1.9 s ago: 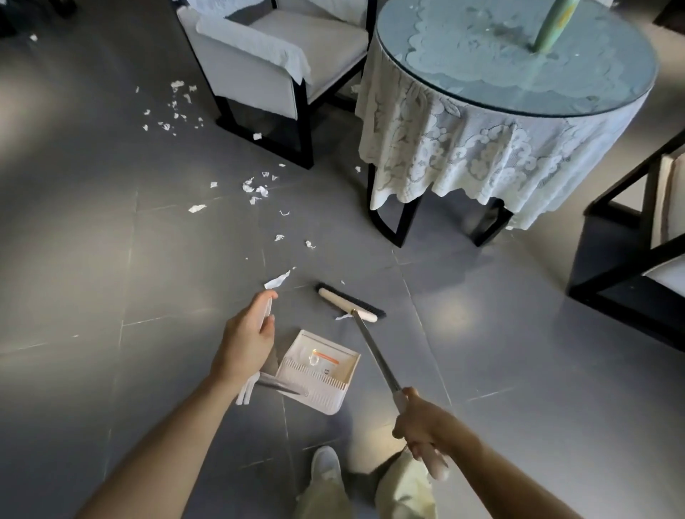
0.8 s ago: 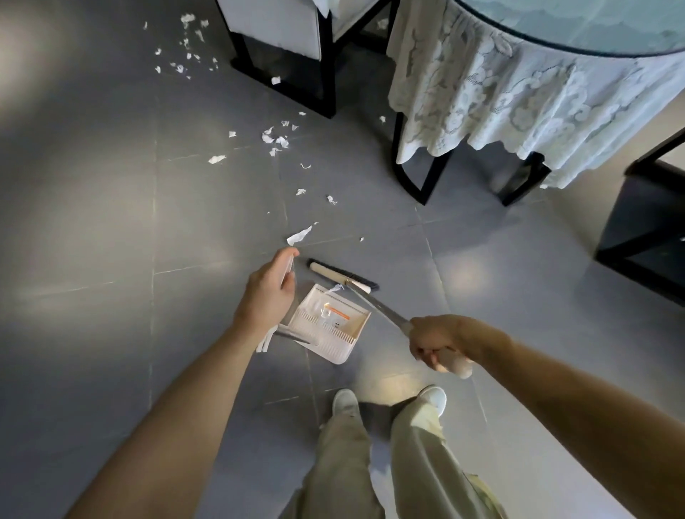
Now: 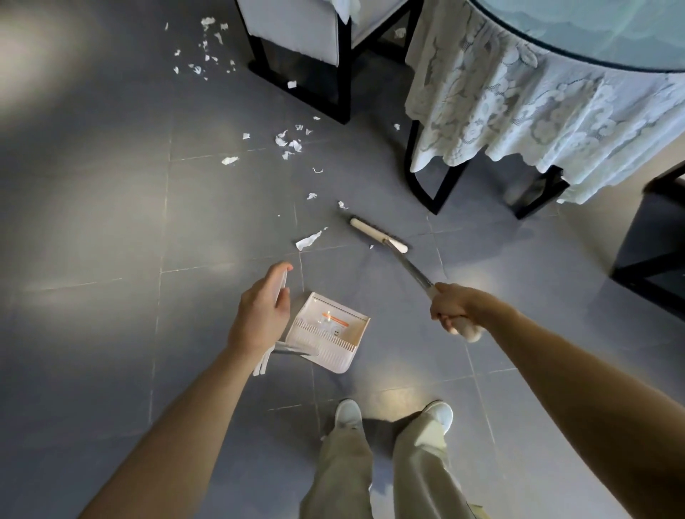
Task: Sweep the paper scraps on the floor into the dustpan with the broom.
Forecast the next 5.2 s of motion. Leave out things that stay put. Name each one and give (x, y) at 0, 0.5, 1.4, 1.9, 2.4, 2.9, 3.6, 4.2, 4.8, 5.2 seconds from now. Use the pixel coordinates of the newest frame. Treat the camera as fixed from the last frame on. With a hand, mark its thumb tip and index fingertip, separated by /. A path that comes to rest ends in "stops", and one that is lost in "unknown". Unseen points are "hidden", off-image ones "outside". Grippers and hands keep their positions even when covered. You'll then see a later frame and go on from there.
broom with beige head and metal handle: (409, 266) (363, 323) (340, 161) (283, 192) (241, 157) (221, 198) (183, 168) (288, 43) (246, 39) outside
beige long-handled dustpan: (326, 333) (316, 329) (267, 210) (247, 215) (211, 224) (140, 266) (140, 206) (218, 87) (225, 65) (195, 49)
left hand: (281, 287)/(287, 266) (275, 273)/(281, 252) (207, 184)/(210, 167) (186, 164)/(192, 148) (158, 182)/(164, 166) (71, 256)/(75, 239) (84, 182)/(86, 165) (178, 62)/(183, 48) (193, 29)/(198, 17) (168, 23)/(174, 11)
right hand: (437, 313)/(431, 302) (402, 358)/(399, 349) (373, 190)/(365, 186) (316, 218)/(310, 220) (278, 186)/(270, 182) (246, 224)/(243, 225) (220, 188)/(212, 182) (308, 68)/(304, 58) (260, 55)/(254, 50) (237, 8)/(241, 24)

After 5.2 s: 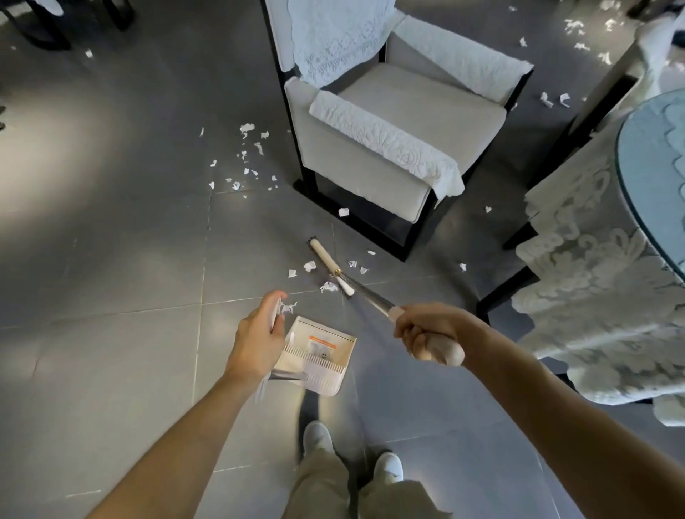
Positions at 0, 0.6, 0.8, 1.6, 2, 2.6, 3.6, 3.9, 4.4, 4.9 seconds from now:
broom with beige head and metal handle: (369, 296) (367, 201) (353, 199) (388, 232) (356, 259) (354, 280) (328, 214) (319, 190) (310, 243) (308, 274)
beige long-handled dustpan: (315, 355) (297, 312) (298, 302) (305, 314) (303, 320) (281, 346) (260, 326) (252, 286) (243, 302) (210, 350)
left hand: (276, 313)/(285, 296) (254, 290)/(262, 266) (260, 290)/(263, 269) (262, 292)/(265, 270) (259, 290)/(264, 270) (239, 313)/(246, 293) (194, 305)/(199, 287) (191, 287)/(195, 267) (181, 286)/(184, 270) (152, 317)/(164, 295)
right hand: (399, 339)/(386, 327) (392, 198)/(389, 183) (368, 201)/(363, 194) (416, 266)/(413, 267) (387, 282)/(388, 274) (378, 304)/(375, 299) (349, 233)/(349, 230) (339, 215)/(337, 222) (343, 268)/(336, 268) (342, 321)/(332, 306)

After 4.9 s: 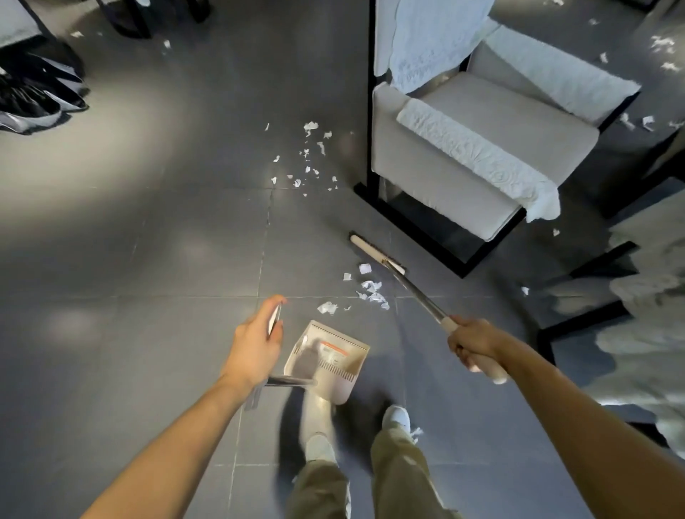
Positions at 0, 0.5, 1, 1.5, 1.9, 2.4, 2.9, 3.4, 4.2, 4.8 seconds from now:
broom with beige head and metal handle: (417, 293) (403, 288) (323, 313) (321, 281) (286, 326) (360, 343) (351, 460) outside (147, 449) (174, 388)
beige long-handled dustpan: (326, 362) (308, 339) (285, 325) (249, 318) (246, 318) (266, 365) (200, 442) outside (75, 466) (143, 383)
left hand: (274, 321)/(285, 300) (252, 292)/(262, 274) (253, 263)/(264, 245) (220, 263)/(233, 249) (218, 254)/(230, 241) (239, 295)/(253, 284) (159, 367)/(177, 353) (52, 445)/(68, 438) (60, 378)/(73, 369) (131, 304)/(143, 296)
right hand: (455, 349)/(440, 329) (421, 326)/(416, 327) (362, 349)/(360, 341) (347, 326)/(334, 319) (302, 369)/(301, 361) (376, 406)/(366, 391) outside outside (139, 517)/(128, 518) (177, 433)/(167, 432)

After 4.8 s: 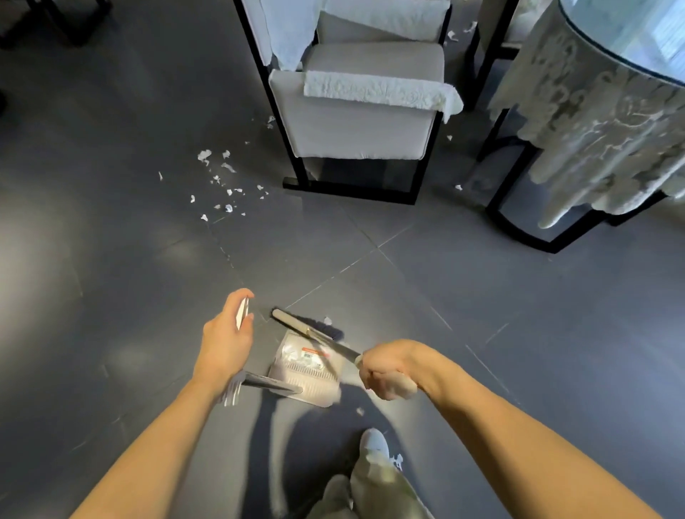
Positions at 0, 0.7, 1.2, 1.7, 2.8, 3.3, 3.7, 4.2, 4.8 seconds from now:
broom with beige head and metal handle: (338, 348) (519, 421) outside outside outside (620, 442) (452, 357) (419, 412) outside
beige long-handled dustpan: (306, 367) (426, 415) outside outside outside (528, 481) (370, 388) (367, 397) outside
left hand: (245, 315)/(255, 299) (396, 348)/(412, 340) outside outside outside (486, 428)/(500, 412) (347, 323)/(361, 310) (331, 312)/(345, 304) (444, 504)/(466, 506)
right hand: (366, 378)/(365, 374) (572, 514)/(537, 464) outside outside outside outside/(645, 507) (477, 417)/(465, 402) (477, 473)/(449, 435) outside

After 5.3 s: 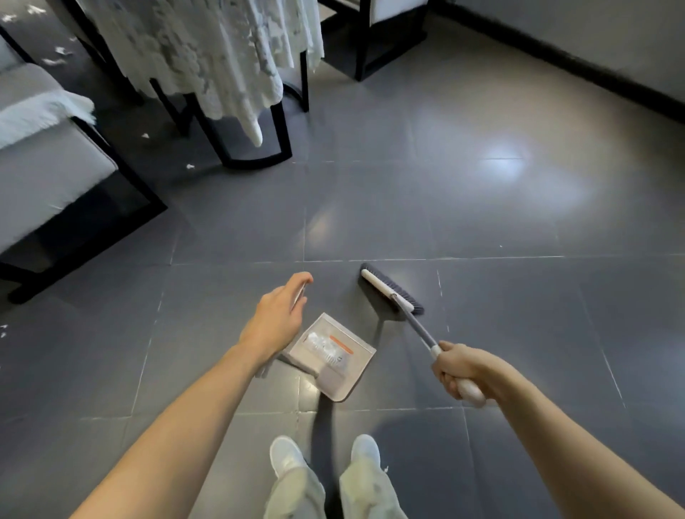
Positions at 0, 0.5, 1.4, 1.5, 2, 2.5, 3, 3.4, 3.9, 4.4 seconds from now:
broom with beige head and metal handle: (415, 323) (313, 307) (143, 91) (134, 76) (100, 30) (79, 23) (99, 41) (126, 66) (135, 49) (94, 65)
beige long-handled dustpan: (329, 356) (270, 333) (116, 131) (114, 117) (95, 67) (78, 35) (79, 41) (97, 80) (118, 101) (86, 119)
left hand: (302, 296)/(312, 283) (226, 283)/(234, 267) (72, 113)/(67, 97) (69, 101)/(64, 86) (60, 58)/(56, 48) (59, 35)/(58, 30) (66, 39)/(65, 32) (72, 75)/(66, 64) (70, 82)/(64, 72) (38, 117)/(26, 108)
right hand: (441, 365)/(429, 359) (376, 331)/(353, 318) (174, 114)/(172, 113) (165, 96)/(164, 100) (127, 44)/(125, 48) (101, 41)/(98, 38) (127, 53)/(118, 44) (155, 74)/(149, 68) (166, 32)/(167, 46) (130, 46)/(123, 60)

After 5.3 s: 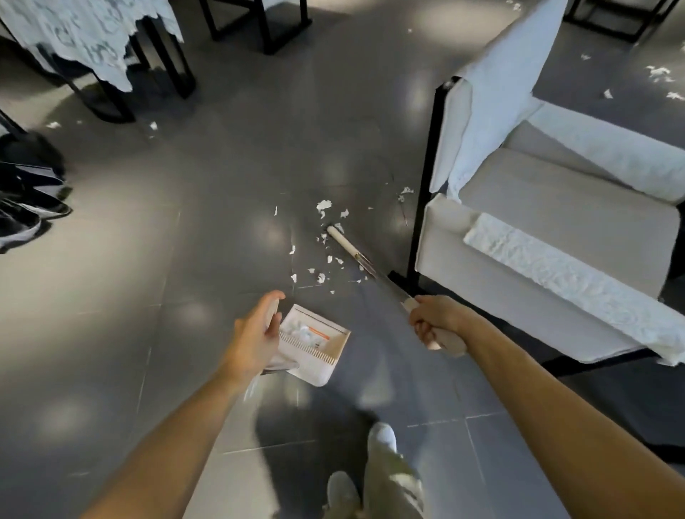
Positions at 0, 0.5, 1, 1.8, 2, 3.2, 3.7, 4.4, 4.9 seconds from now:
broom with beige head and metal handle: (385, 282) (336, 224) (253, 211) (213, 194) (217, 191) (222, 128) (223, 118) (194, 122) (275, 116)
beige long-handled dustpan: (309, 345) (250, 257) (203, 227) (157, 220) (140, 219) (171, 154) (178, 139) (154, 129) (208, 110)
left hand: (276, 313)/(282, 298) (212, 229)/(217, 218) (188, 188)/(197, 180) (139, 187)/(147, 178) (116, 191)/(123, 182) (142, 126)/(146, 115) (153, 111)/(157, 103) (158, 101)/(159, 89) (202, 85)/(209, 79)
right hand: (413, 327)/(407, 313) (346, 256)/(340, 249) (250, 240)/(247, 237) (213, 223)/(222, 218) (221, 216)/(225, 217) (229, 151)/(229, 152) (230, 141)/(223, 134) (201, 134)/(207, 139) (270, 137)/(266, 136)

